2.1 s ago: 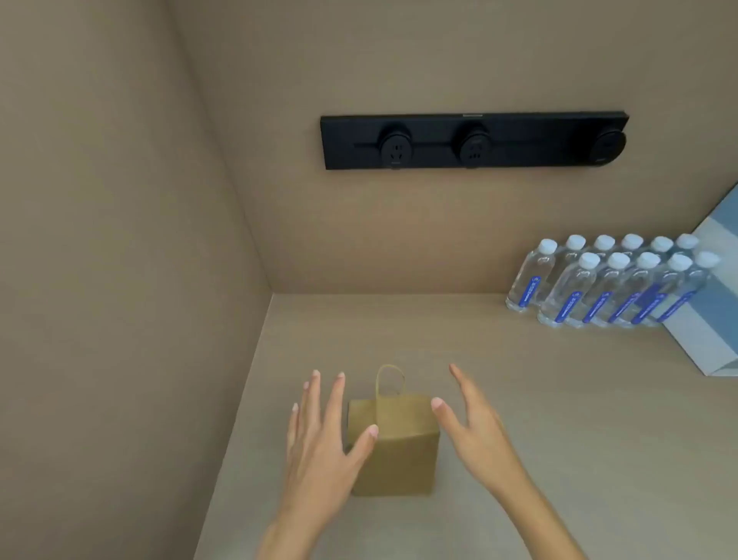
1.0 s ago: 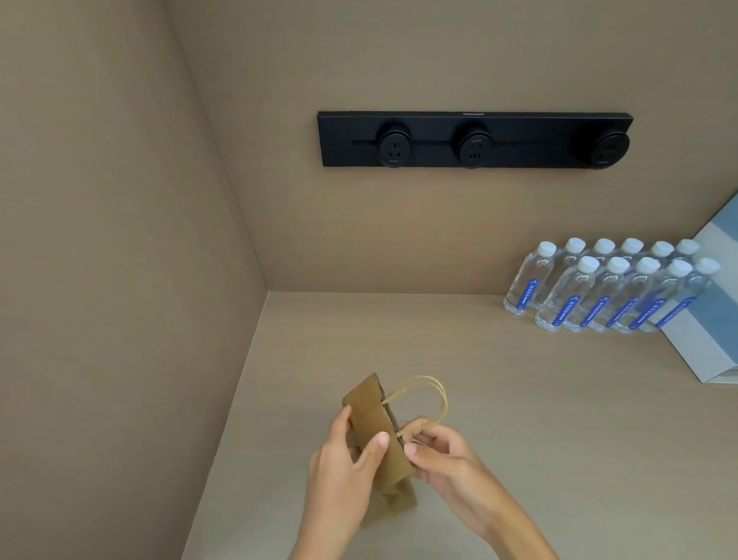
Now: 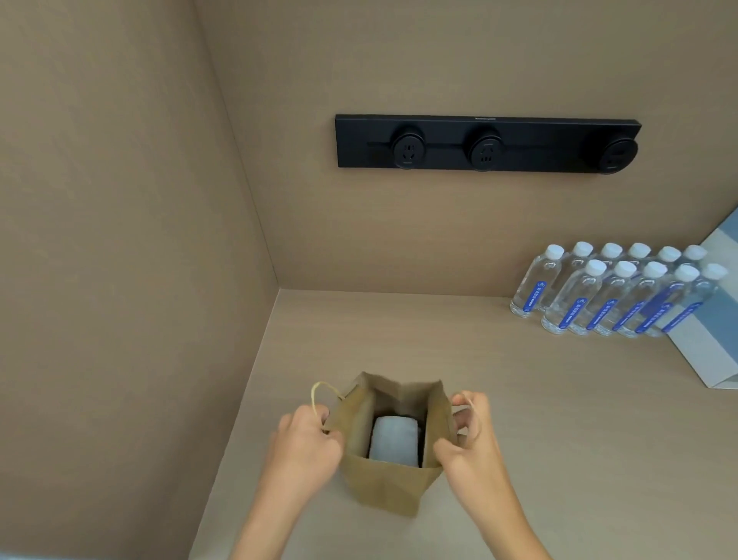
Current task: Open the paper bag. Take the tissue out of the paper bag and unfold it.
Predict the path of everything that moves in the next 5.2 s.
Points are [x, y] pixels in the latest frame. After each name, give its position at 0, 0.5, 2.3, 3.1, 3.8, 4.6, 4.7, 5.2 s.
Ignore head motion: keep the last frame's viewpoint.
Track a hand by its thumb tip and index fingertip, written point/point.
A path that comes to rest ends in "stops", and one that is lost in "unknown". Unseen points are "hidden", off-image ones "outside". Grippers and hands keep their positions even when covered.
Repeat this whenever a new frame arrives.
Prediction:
brown paper bag: [392, 445] [382, 448] [405, 431] [396, 476] [396, 476] [396, 476] [396, 476] [398, 451]
white tissue: [394, 441] [394, 441] hidden [437, 394] [424, 391] [409, 417] [407, 388] [416, 398]
left hand: [324, 441]/[311, 441] [338, 398]/[342, 398] [346, 453]/[361, 383] [401, 393]/[393, 333] [398, 380]/[397, 367] [403, 369]/[403, 383] [391, 353]/[397, 366] [376, 415]/[387, 383]
right hand: [444, 449]/[442, 405] [422, 524]/[414, 474] [377, 445]/[378, 448] [448, 371]/[419, 354] [454, 380]/[459, 374] [421, 369]/[422, 371] [425, 371]/[396, 363] [434, 418]/[432, 420]

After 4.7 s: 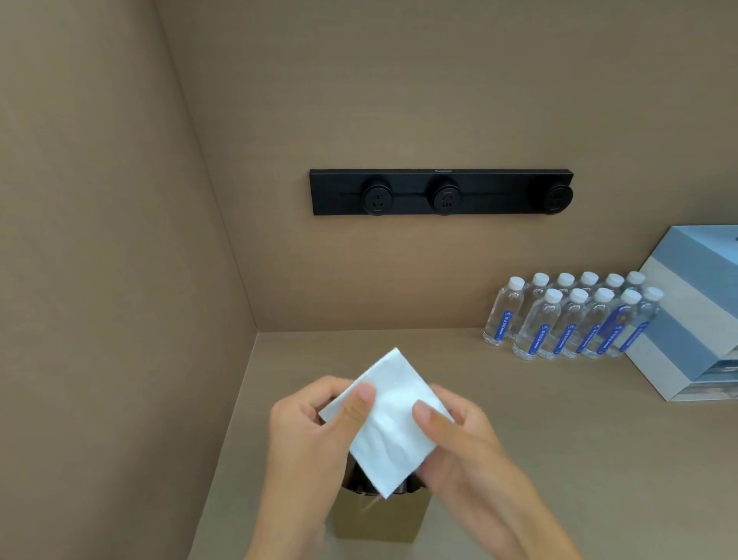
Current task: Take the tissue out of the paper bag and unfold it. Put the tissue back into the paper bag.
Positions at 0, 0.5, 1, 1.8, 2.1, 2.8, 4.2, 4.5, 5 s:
brown paper bag: [381, 508] [384, 488] [380, 508] [381, 498] [392, 502] [393, 485] [401, 470] stops
white tissue: [389, 421] [398, 431] [373, 484] hidden hidden hidden hidden hidden hidden
left hand: [372, 389]/[378, 401] [361, 453]/[370, 420] [334, 508]/[338, 440] [347, 516]/[342, 442] [355, 517]/[353, 460] [353, 491]/[355, 487] [356, 446]/[362, 447] [359, 446]/[366, 456] [368, 443]/[375, 451]
right hand: [403, 404]/[377, 399] [416, 451]/[414, 452] [386, 478]/[380, 485] [355, 508]/[362, 493] [375, 499]/[376, 485] [373, 465]/[368, 482] [421, 486]/[429, 486] unknown

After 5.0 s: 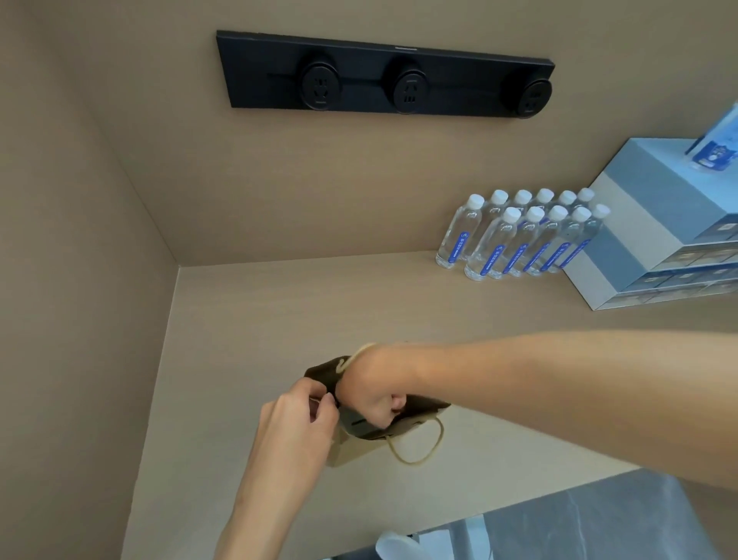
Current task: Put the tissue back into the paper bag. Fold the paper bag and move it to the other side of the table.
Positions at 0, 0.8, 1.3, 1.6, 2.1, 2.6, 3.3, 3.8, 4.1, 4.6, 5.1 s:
brown paper bag: [369, 418] [367, 405] [378, 402] [370, 424] [366, 416] [354, 422] [725, 490] outside outside outside outside
left hand: [327, 392]/[336, 400] [329, 393]/[340, 379] [327, 383]/[318, 350] [321, 370]/[349, 387] [350, 430]/[341, 394] [330, 412]/[331, 406] [690, 450]/[693, 449] outside outside outside outside
right hand: [384, 403]/[391, 406] [378, 413]/[374, 411] [441, 362]/[424, 358] [408, 347]/[391, 375] [393, 415]/[390, 371] [379, 402]/[377, 390] outside outside outside outside outside

